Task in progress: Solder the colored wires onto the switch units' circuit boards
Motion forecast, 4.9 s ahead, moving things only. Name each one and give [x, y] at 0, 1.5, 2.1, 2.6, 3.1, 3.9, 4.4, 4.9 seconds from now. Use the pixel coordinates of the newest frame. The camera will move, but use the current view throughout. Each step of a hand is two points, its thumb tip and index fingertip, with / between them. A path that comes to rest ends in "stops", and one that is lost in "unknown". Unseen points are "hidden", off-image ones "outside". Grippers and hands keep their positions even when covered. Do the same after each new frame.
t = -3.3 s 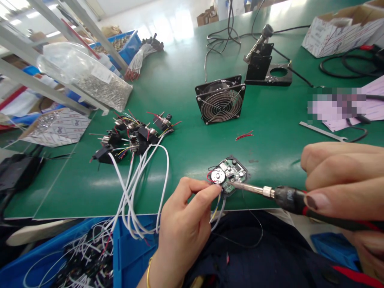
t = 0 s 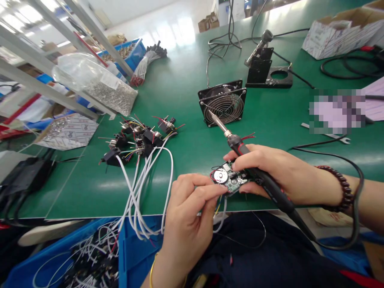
black and red soldering iron: [253, 168] hidden [304, 209] [304, 209] [303, 161] outside [374, 82] [371, 84]
left hand: [212, 191]/[226, 193] [202, 193]/[224, 187] [204, 192]/[222, 187] [212, 192]/[223, 188] [210, 192]/[223, 189] [227, 140]/[226, 144] [242, 140]/[241, 137] [242, 140]/[242, 137]

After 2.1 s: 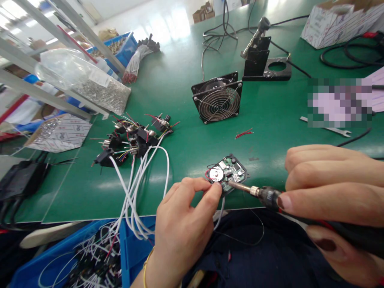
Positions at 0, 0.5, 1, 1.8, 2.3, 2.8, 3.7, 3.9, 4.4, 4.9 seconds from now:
black and red soldering iron: [303, 211] [303, 212] [302, 159] outside [382, 67] [380, 69] [248, 165] stops
left hand: [200, 192]/[219, 186] [207, 192]/[219, 188] [206, 193]/[219, 188] [223, 137]/[223, 142] [239, 136]/[239, 133] [239, 137]/[240, 133] [183, 203]/[190, 208] [196, 214]/[200, 212] [205, 221]/[216, 222] [214, 202]/[226, 200]
right hand: [294, 216]/[293, 224] [295, 227]/[289, 228] [268, 178]/[259, 168] [331, 67]/[383, 30] [313, 90]/[350, 53] [316, 89]/[348, 57] [237, 192]/[231, 179] [236, 194]/[229, 178] stops

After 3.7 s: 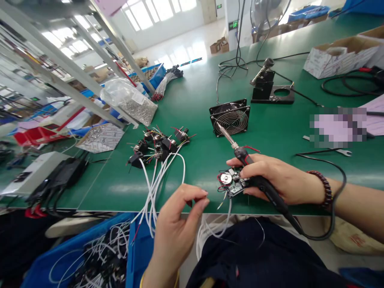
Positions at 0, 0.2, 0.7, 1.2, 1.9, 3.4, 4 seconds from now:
black and red soldering iron: [254, 170] [253, 170] [253, 169] [253, 171] [267, 191] [281, 180] [305, 219]
left hand: [199, 197]/[206, 200] [209, 208]/[213, 204] [217, 214]/[225, 215] [224, 199]/[234, 197] [227, 186]/[235, 191] [229, 185]/[233, 200] [230, 182]/[233, 196]
right hand: [244, 193]/[239, 181] [243, 194]/[238, 179] [241, 196]/[237, 179] [241, 196]/[237, 179] [254, 199]/[241, 202] [255, 197]/[242, 181] [297, 232]/[284, 222]

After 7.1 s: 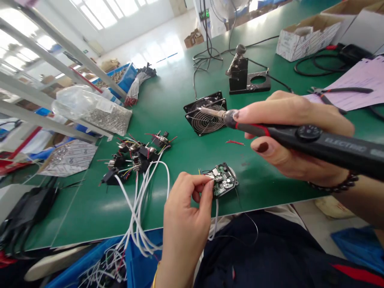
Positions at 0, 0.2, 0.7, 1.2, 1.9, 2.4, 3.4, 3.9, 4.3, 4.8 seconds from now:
black and red soldering iron: [288, 136] [301, 113] [319, 102] [292, 116] [286, 120] [285, 122] [283, 126] [235, 164] [236, 166] [240, 167]
left hand: [206, 183]/[212, 186] [206, 182]/[212, 187] [208, 180]/[213, 185] [209, 179]/[213, 184] [210, 179]/[212, 184] [209, 179]/[211, 185] [209, 178]/[212, 183] [209, 177]/[212, 185] [189, 176]/[184, 179] [200, 183]/[202, 188]
right hand: [244, 140]/[230, 135] [263, 117]/[246, 125] [286, 86]/[284, 141] [244, 132]/[257, 151] [243, 131]/[250, 155] [239, 130]/[250, 156] [247, 131]/[239, 131] [232, 188]/[223, 175] [230, 191]/[222, 177] [231, 191]/[224, 176]

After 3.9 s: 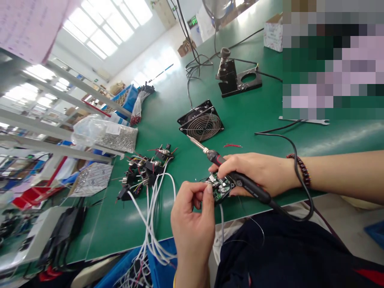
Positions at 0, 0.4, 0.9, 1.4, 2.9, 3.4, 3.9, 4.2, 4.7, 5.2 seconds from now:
left hand: [207, 186]/[211, 193] [186, 189]/[184, 190] [199, 193]/[202, 197] [196, 203]/[201, 209] [194, 205]/[192, 207] [199, 194]/[195, 192] [197, 192]/[191, 195] [206, 186]/[210, 189] [202, 202]/[207, 199] [202, 207]/[202, 204]
right hand: [230, 194]/[219, 183] [229, 197]/[219, 185] [230, 198]/[221, 184] [231, 197]/[221, 185] [228, 200]/[220, 186] stops

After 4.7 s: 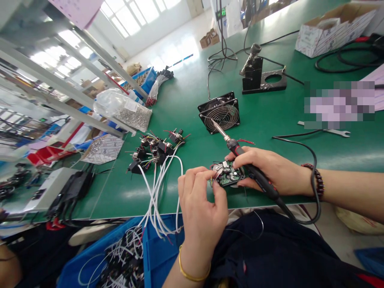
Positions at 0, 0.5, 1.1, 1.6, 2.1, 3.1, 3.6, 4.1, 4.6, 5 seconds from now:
black and red soldering iron: [247, 162] [247, 163] [247, 163] [247, 162] [266, 164] [316, 143] [314, 154] [308, 154] [307, 155] [319, 145]
left hand: [212, 183]/[217, 181] [210, 189]/[211, 185] [213, 184]/[210, 177] [219, 194]/[229, 193] [221, 167]/[226, 174] stops
right hand: [237, 188]/[232, 171] [236, 186]/[231, 171] [236, 186]/[232, 171] [235, 186]/[231, 172] [251, 174]/[243, 175] [292, 148]/[289, 146] [280, 162]/[287, 163] [275, 164]/[278, 164] [278, 161]/[277, 163] [290, 151]/[287, 151]

